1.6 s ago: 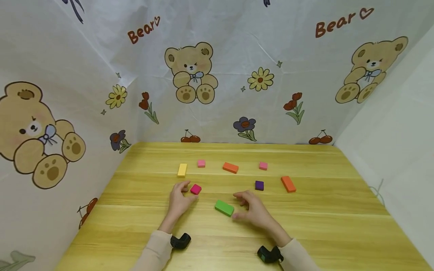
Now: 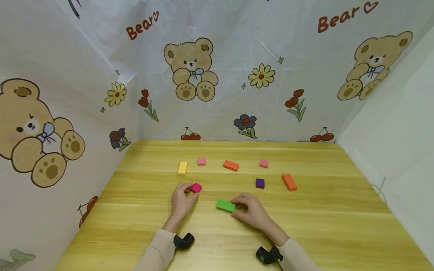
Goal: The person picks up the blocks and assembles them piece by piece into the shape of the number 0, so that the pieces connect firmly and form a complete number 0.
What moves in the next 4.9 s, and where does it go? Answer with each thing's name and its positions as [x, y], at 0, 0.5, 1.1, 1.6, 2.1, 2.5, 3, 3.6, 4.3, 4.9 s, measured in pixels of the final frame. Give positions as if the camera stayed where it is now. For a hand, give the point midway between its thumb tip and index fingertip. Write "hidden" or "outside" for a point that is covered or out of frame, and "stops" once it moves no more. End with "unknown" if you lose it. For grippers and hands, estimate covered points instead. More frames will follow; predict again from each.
green rectangular block: [226, 205] [228, 213] [232, 225] stops
magenta square block: [196, 187] [203, 198] [211, 215] [214, 219] stops
purple square block: [260, 183] [260, 183] [260, 183] [260, 183] [260, 183] [260, 183] [260, 183] [260, 183] [259, 182] [260, 197]
left hand: [199, 190] [205, 201] [212, 218] [215, 222] stops
right hand: [234, 210] [236, 215] [240, 228] [239, 229] [239, 228] [239, 229] [239, 229] [254, 204] [266, 183] [266, 201]

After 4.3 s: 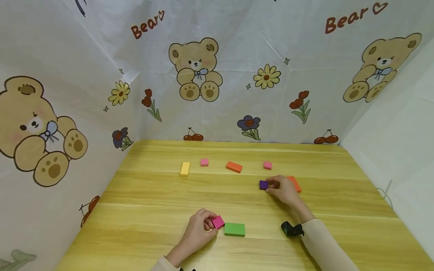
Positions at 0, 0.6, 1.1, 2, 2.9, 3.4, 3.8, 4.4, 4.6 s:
purple square block: [263, 184] [264, 200] [258, 216] [251, 222] stops
right hand: [270, 186] [270, 203] [263, 220] [257, 228] [258, 226] [298, 183] [300, 182] [297, 187] [296, 186]

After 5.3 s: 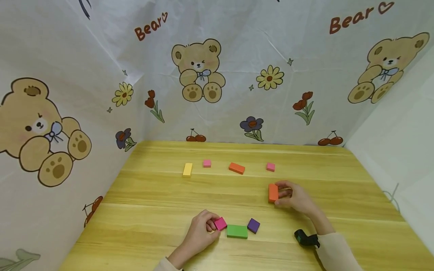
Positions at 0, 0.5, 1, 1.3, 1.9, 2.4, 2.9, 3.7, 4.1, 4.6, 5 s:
orange rectangular block: [273, 193] [257, 204] [254, 206] stops
left hand: [222, 228] [222, 227] [221, 227] [222, 227] [222, 227] [222, 227] [222, 227] [222, 227] [222, 227] [203, 195] [188, 170]
right hand: [278, 194] [262, 206] [259, 207] [259, 206] [259, 208] [260, 204] [259, 216] stops

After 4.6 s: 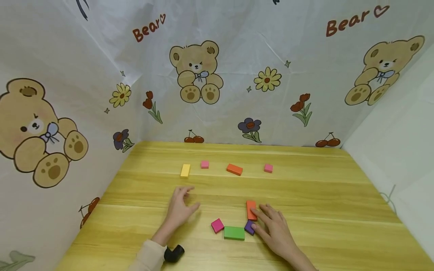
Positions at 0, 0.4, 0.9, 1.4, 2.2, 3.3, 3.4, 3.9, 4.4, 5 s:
yellow rectangular block: [185, 171] [185, 171] [185, 171] [186, 171] [201, 184] [215, 206] stops
left hand: [200, 196] [185, 171] [186, 171] [187, 172] [202, 185] [217, 207] stops

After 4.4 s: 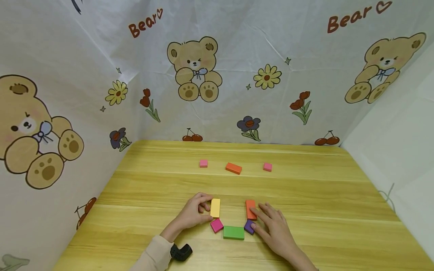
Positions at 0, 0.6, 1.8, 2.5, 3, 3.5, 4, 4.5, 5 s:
light pink square block: [267, 166] [267, 166] [267, 166] [267, 166] [267, 166] [267, 166] [268, 167] [271, 168] [258, 181]

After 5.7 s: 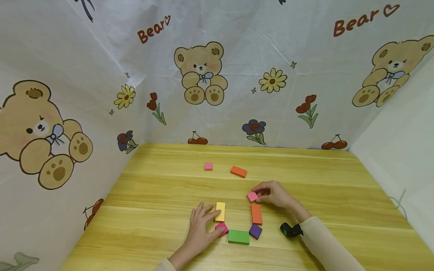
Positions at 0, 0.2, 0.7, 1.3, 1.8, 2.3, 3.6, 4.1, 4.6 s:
right hand: [257, 197] [256, 197] [257, 198] [263, 190] [261, 206] [255, 214] unknown

